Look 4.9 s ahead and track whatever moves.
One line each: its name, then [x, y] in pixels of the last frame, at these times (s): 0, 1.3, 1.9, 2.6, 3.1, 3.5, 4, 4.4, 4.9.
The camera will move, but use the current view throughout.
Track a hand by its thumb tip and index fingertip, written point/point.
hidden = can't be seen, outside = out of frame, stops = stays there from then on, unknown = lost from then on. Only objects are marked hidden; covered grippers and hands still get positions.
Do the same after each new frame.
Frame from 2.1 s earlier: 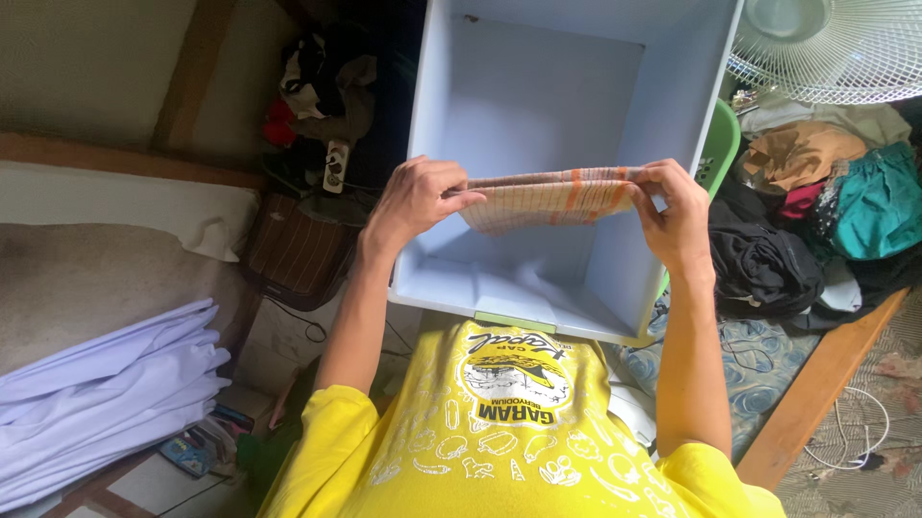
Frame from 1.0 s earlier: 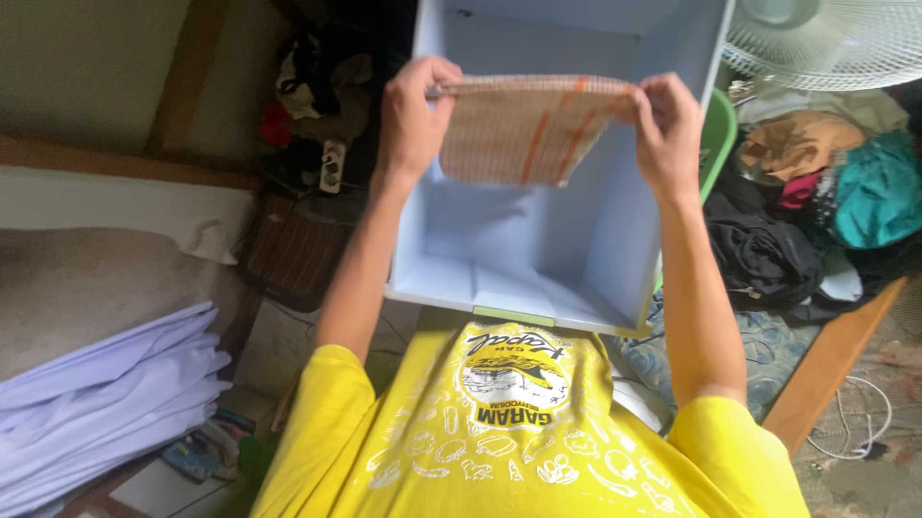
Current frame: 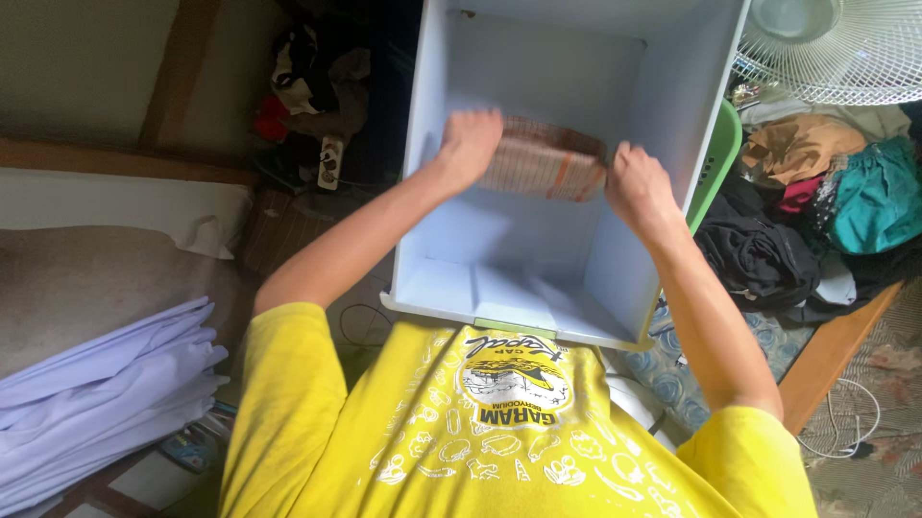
beige cloth with orange stripes: [542, 158] [485, 202] [574, 103] [519, 175] [503, 142] [494, 164] [497, 126] [481, 202] [493, 151]
light blue plastic drawer bin: [555, 158] [555, 128] [553, 135] [560, 138] [562, 139] [563, 137] [560, 136] [561, 151] [566, 134]
left hand: [481, 138]/[488, 126] [433, 74]/[431, 55] [433, 70]/[433, 53] [431, 74]/[430, 57] [431, 73]/[431, 57] [429, 75]/[430, 59] [427, 73]/[430, 57] [432, 59]/[439, 76] [433, 71]/[434, 60]
right hand: [615, 169]/[620, 159] [476, 227]/[464, 164] [551, 115]/[585, 52] [498, 176]/[506, 136] [475, 165]/[505, 105] [473, 196]/[483, 133] [463, 159]/[483, 89] [471, 232]/[464, 166] [476, 171]/[479, 112]

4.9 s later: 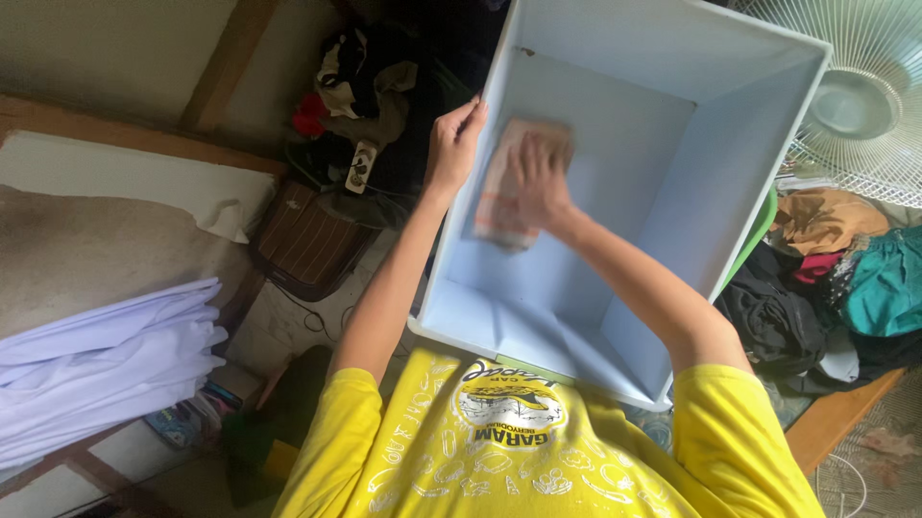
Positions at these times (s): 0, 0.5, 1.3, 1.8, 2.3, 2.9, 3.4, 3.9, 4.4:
beige cloth with orange stripes: [523, 183] [507, 201] [584, 188] [540, 184] [583, 248] [589, 224] [618, 142] [597, 183] [560, 251]
right hand: [504, 200]/[515, 144] [492, 220]/[499, 170] [546, 210]/[590, 162] [512, 209]/[538, 156] [553, 266]/[571, 246] [567, 230]/[593, 221] [599, 134]/[645, 136] [575, 171]/[597, 180] [536, 241]/[552, 232]

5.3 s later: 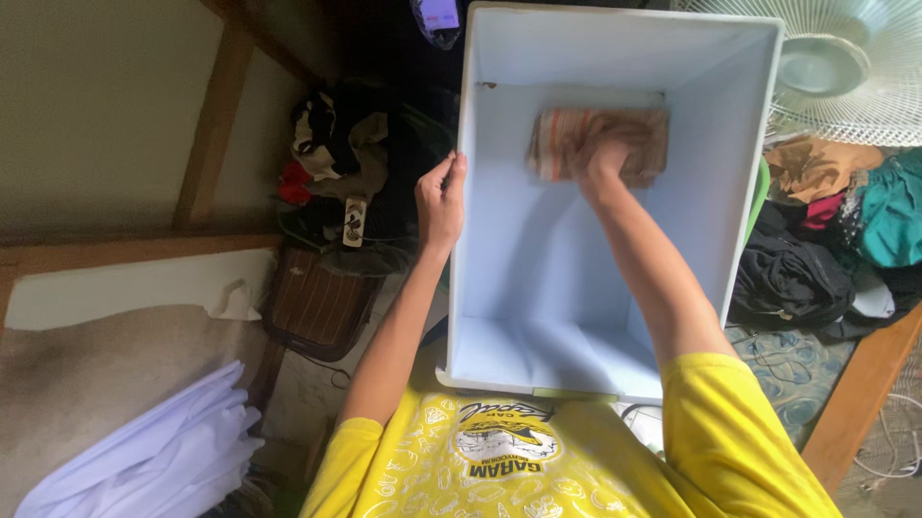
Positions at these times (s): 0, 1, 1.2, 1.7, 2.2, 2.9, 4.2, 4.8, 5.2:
beige cloth with orange stripes: [598, 145] [531, 285] [533, 233] [545, 128] [536, 216] [550, 174] [555, 237] [590, 137] [583, 173]
light blue plastic drawer bin: [594, 199] [601, 204] [604, 205] [588, 204] [597, 213] [598, 212] [597, 220] [598, 204] [600, 213]
left hand: [461, 154]/[458, 144] [471, 155]/[482, 156] [467, 160]/[476, 163] [461, 161]/[468, 161] [462, 162]/[466, 160] [465, 162]/[472, 166] [465, 163]/[464, 151] stops
right hand: [566, 140]/[606, 120] [507, 279]/[517, 273] [506, 241]/[522, 213] [519, 117]/[533, 113] [499, 225]/[524, 194] [523, 195]/[539, 155] [529, 280]/[539, 231] [558, 153]/[574, 140] [557, 191]/[569, 175]

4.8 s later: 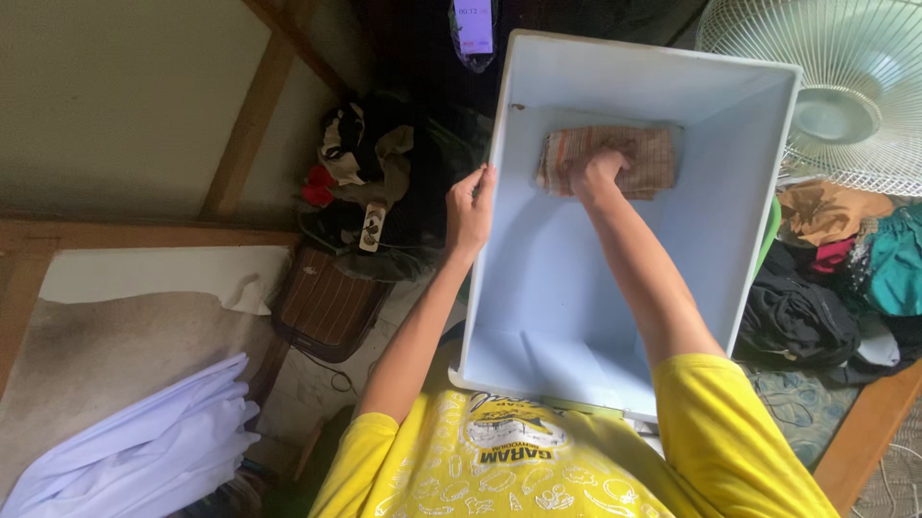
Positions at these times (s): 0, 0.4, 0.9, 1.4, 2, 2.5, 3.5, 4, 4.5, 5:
beige cloth with orange stripes: [608, 160] [600, 195] [576, 277] [604, 182] [604, 179] [558, 285] [596, 142] [569, 222] [556, 257] [584, 141]
left hand: [489, 166]/[491, 163] [494, 165]/[491, 160] [500, 163]/[507, 168] [508, 168]/[504, 163] [506, 171]/[503, 170] [504, 167]/[500, 158] [501, 161]/[504, 169] [502, 167]/[503, 168] [503, 174]/[502, 169] [495, 164]/[496, 163]
right hand: [577, 173]/[593, 161] [573, 209]/[586, 195] [545, 298]/[561, 271] [564, 193]/[588, 171] [564, 194]/[584, 179] [524, 299]/[534, 284] [543, 146]/[609, 113] [528, 234]/[557, 198] [516, 281]/[530, 241] [533, 149]/[571, 114]

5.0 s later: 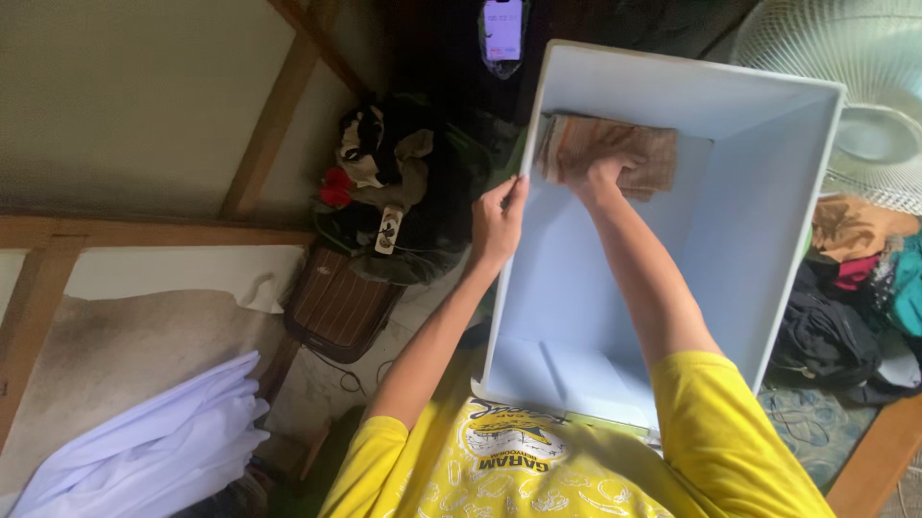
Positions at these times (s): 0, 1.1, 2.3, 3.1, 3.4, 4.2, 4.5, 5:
beige cloth with orange stripes: [609, 154] [590, 310] [583, 311] [623, 292] [647, 286] [704, 264] [619, 330] [704, 257]
light blue plastic drawer bin: [645, 230] [633, 249] [638, 287] [681, 269] [684, 264] [682, 258] [690, 264] [690, 262]
left hand: [525, 178]/[523, 175] [592, 258]/[615, 233] [550, 286]/[568, 270] [593, 278]/[622, 258] [627, 312]/[659, 284] [675, 303]/[711, 267] [587, 343]/[627, 354] [683, 277]/[725, 257]
right hand: [557, 160]/[596, 126] [699, 282]/[719, 258] [782, 311]/[785, 307] [823, 323]/[828, 310] [827, 321]/[828, 310] [825, 330]/[825, 317] [833, 331]/[838, 318] [833, 330]/[833, 318]

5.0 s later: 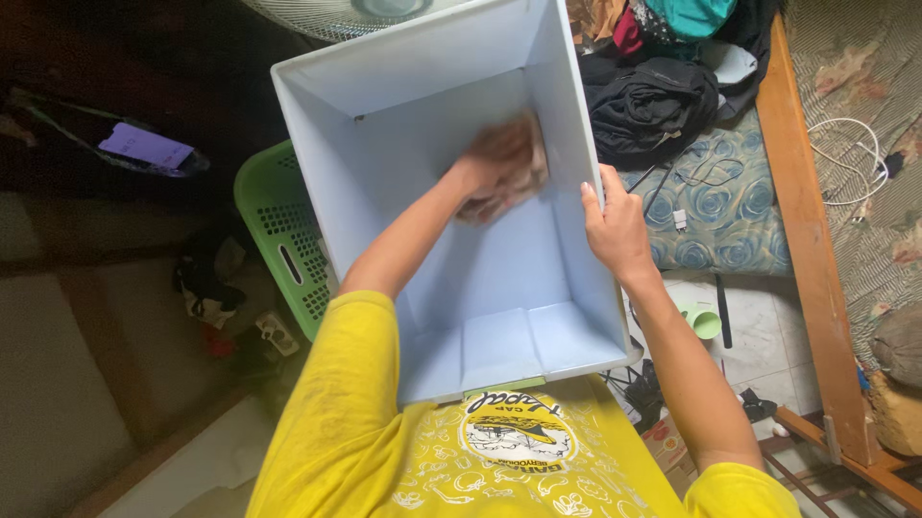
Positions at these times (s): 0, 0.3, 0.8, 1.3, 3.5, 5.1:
beige cloth with orange stripes: [498, 170] [502, 140] [513, 284] [496, 136] [515, 249] [493, 146]
left hand: [517, 186]/[536, 140] [525, 164]/[515, 108] [514, 305]/[548, 290] [515, 156]/[512, 104] [508, 247]/[518, 242] [499, 176]/[509, 146]

